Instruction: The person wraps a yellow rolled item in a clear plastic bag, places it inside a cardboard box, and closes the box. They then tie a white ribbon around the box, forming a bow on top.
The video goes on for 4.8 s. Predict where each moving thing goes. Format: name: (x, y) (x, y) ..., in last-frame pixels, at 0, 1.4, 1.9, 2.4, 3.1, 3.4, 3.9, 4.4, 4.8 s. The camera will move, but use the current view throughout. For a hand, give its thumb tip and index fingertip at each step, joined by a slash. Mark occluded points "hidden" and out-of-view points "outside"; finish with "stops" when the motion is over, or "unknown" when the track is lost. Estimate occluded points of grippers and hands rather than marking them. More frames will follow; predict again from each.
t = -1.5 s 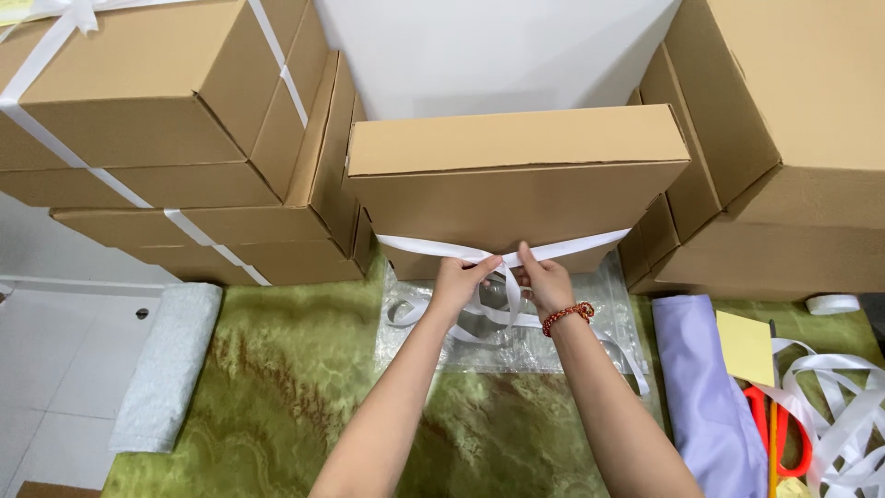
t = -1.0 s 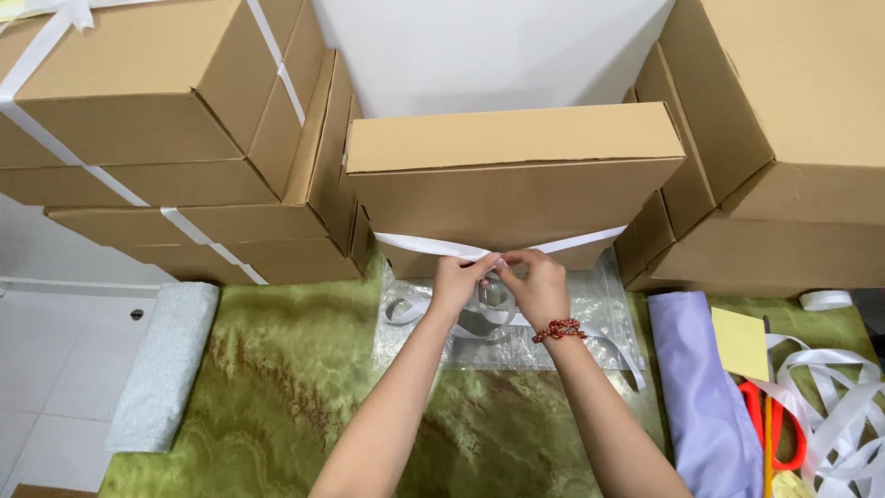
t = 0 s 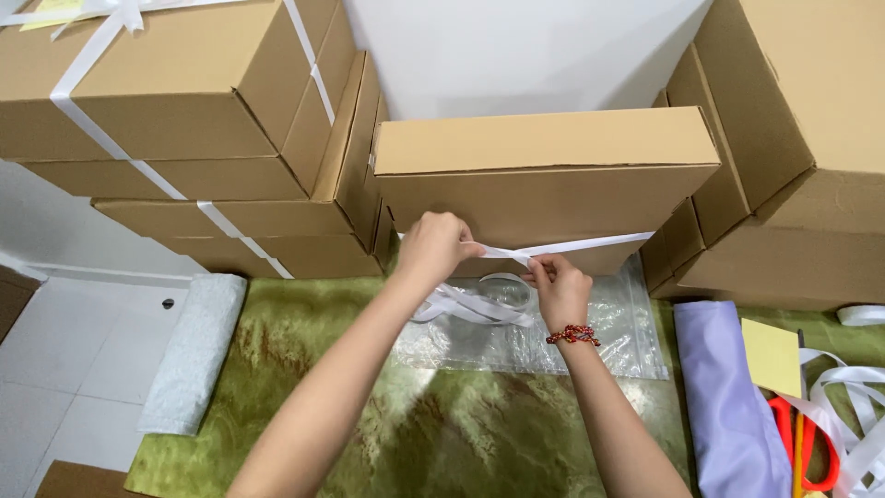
white satin ribbon: (517, 256) (515, 248) (505, 257) (495, 257) (504, 256) (502, 256) (494, 255) (496, 259) (504, 258)
left hand: (478, 253)/(468, 253) (535, 86)/(537, 96) (416, 169)/(417, 193) (309, 297)/(310, 317) (306, 299)/(310, 311) (296, 299)/(300, 311) (280, 302)/(285, 312) (271, 300)/(275, 310) (271, 303)/(275, 312)
right hand: (533, 264)/(531, 264) (515, 276)/(513, 278) (516, 275)/(516, 275) (533, 263)/(532, 262) (526, 262)/(528, 262) (520, 260)/(522, 260) (504, 259)/(506, 259) (511, 275)/(522, 259) (529, 263)/(526, 261)

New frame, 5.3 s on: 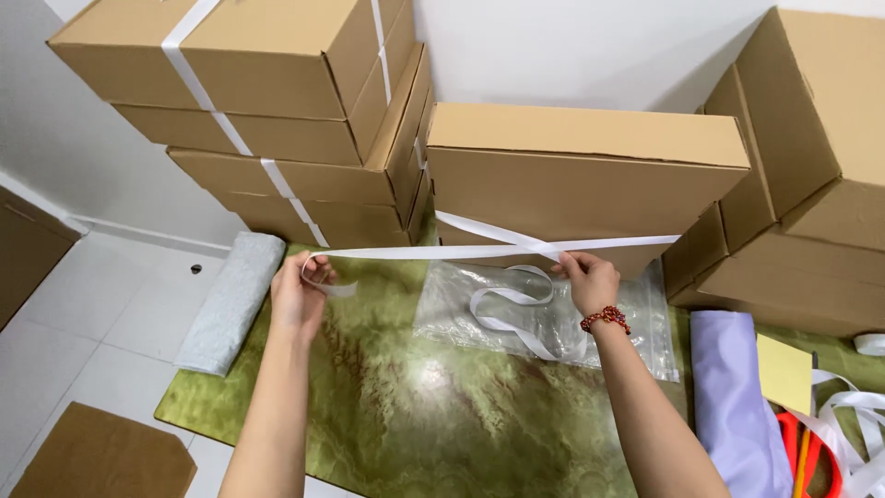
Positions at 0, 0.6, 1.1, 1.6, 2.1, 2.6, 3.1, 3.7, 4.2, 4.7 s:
white satin ribbon: (539, 248) (545, 245) (542, 247) (542, 247) (541, 247) (539, 249) (558, 253) (548, 249) (559, 242) (553, 242)
left hand: (304, 253)/(308, 268) (363, 373)/(372, 377) (346, 330)/(345, 341) (522, 269)/(514, 250) (519, 261)/(516, 264) (516, 256)/(512, 253) (513, 262)/(508, 263) (532, 238)/(528, 250) (613, 89)/(618, 103) (619, 76)/(621, 88)
right hand: (562, 257)/(562, 259) (562, 252)/(555, 254) (563, 251)/(555, 250) (561, 249)/(553, 250) (562, 250)/(554, 253) (571, 256)/(566, 258) (573, 255)/(571, 254) (562, 262)/(559, 266) (552, 274)/(543, 272) (546, 275)/(534, 275)

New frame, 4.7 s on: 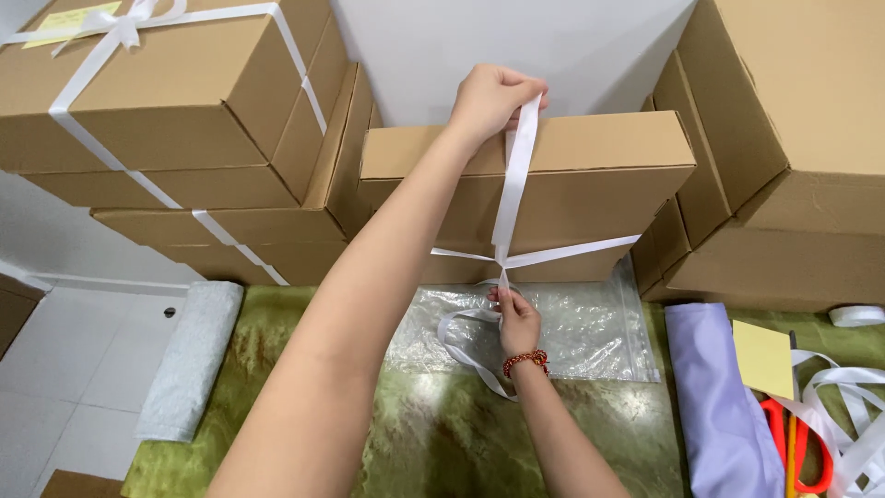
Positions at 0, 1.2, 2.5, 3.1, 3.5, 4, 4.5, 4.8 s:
brown cardboard box: (520, 199) (520, 199) (520, 182) (491, 269) (461, 327) (470, 440) (472, 496) (471, 471)
white satin ribbon: (502, 260) (501, 261) (488, 258) (442, 353) (416, 404) (492, 371) (488, 423) (479, 416)
left hand: (539, 88)/(544, 100) (513, 138)/(537, 107) (470, 143)/(480, 26) (351, 271)/(421, 117) (325, 379)/(394, 204) outside/(466, 406) outside outside
right hand: (504, 289)/(493, 289) (501, 284)/(492, 286) (507, 325)/(498, 321) (503, 315)/(496, 312) (508, 316)/(499, 316) (520, 329)/(509, 334) (504, 327)/(486, 320) (503, 372)/(488, 360)

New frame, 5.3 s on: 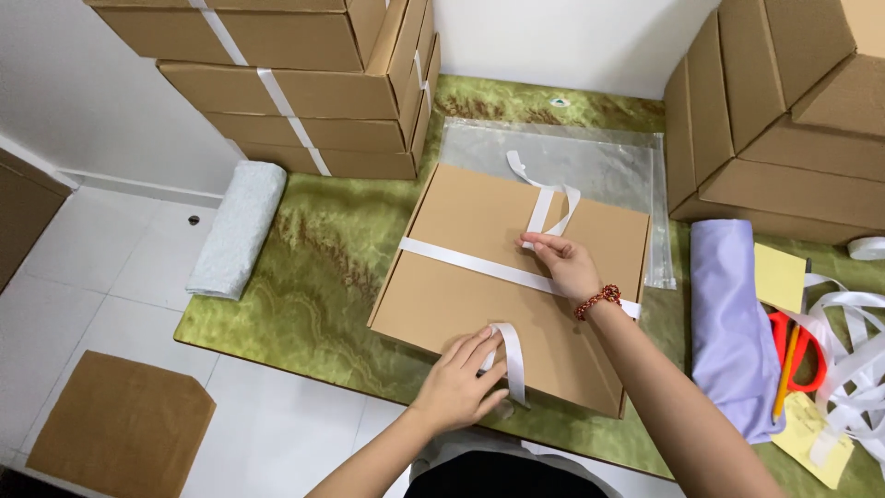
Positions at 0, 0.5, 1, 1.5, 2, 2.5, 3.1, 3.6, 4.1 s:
white satin ribbon: (523, 277) (517, 276) (512, 272) (512, 268) (508, 269) (511, 275) (506, 270) (509, 267) (512, 266)
left hand: (506, 391)/(507, 358) (508, 317)/(513, 308) (502, 271)/(503, 265) (508, 240)/(507, 245) (517, 242)/(512, 239) (494, 324)/(479, 311) (490, 356)/(489, 350) (502, 359)/(505, 352) (508, 360)/(510, 358)
right hand: (538, 247)/(526, 240) (520, 264)/(505, 251) (519, 288)/(509, 272) (504, 308)/(499, 295) (500, 294)/(511, 280) (497, 298)/(502, 300) (504, 287)/(504, 281) (503, 287)/(503, 279) (504, 284)/(504, 272)

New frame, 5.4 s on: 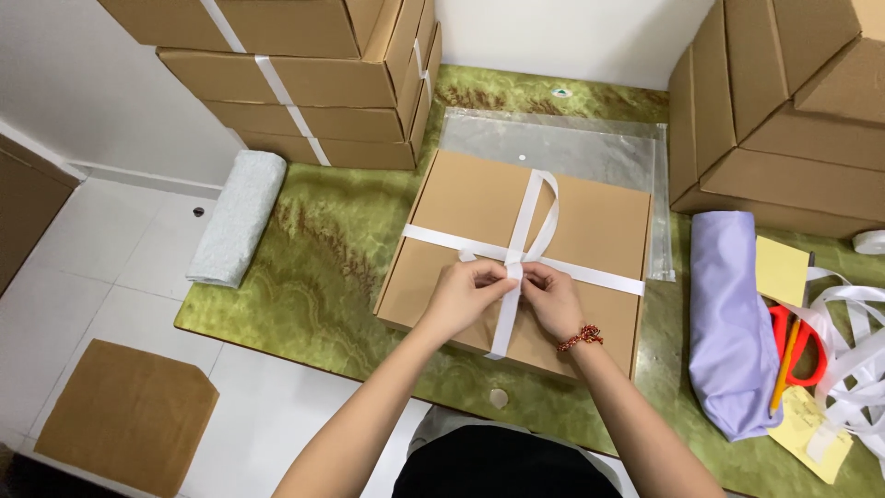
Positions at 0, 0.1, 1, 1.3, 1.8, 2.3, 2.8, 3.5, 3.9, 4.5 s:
white satin ribbon: (514, 261) (514, 260) (514, 260) (516, 262) (518, 258) (517, 249) (512, 253) (520, 249) (521, 244) (521, 240)
left hand: (511, 291)/(511, 286) (511, 284)/(509, 276) (495, 255)/(497, 263) (509, 297)/(507, 299) (520, 298)/(517, 296) (512, 255)/(511, 258) (516, 243)/(515, 242) (519, 230)/(517, 236) stops
right hand: (514, 282)/(509, 267) (517, 283)/(511, 271) (509, 279)/(507, 281) (513, 277)/(509, 279) (523, 252)/(510, 281) (531, 271)/(529, 259) (499, 288)/(488, 275) (511, 296)/(503, 281) (540, 233)/(531, 224) (534, 237)/(532, 226)

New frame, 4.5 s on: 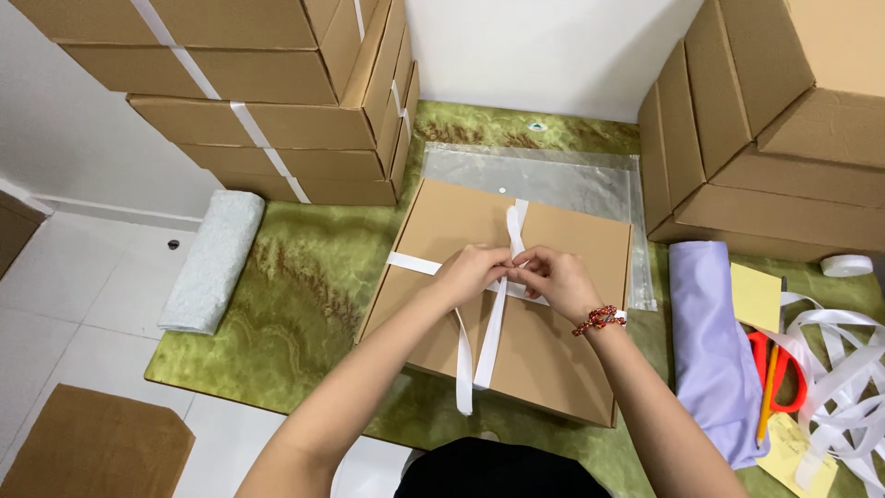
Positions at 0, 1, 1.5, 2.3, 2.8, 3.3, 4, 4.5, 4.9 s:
white satin ribbon: (505, 281) (503, 281) (506, 279) (500, 276) (502, 274) (498, 281) (498, 279) (522, 290) (498, 284)
left hand: (503, 273)/(505, 275) (508, 270)/(510, 263) (506, 271)/(509, 261) (498, 278)/(503, 265) (503, 265)/(503, 280) (502, 264)/(499, 271) (476, 272)/(470, 274) (457, 271)/(449, 276) (411, 267)/(407, 280)
right hand: (518, 277)/(516, 266) (499, 285)/(497, 284) (515, 262)/(506, 276) (510, 263)/(499, 278) (509, 267)/(493, 286) (499, 245)/(508, 251) (607, 260)/(615, 253) (625, 291)/(619, 277) (569, 309)/(570, 305)

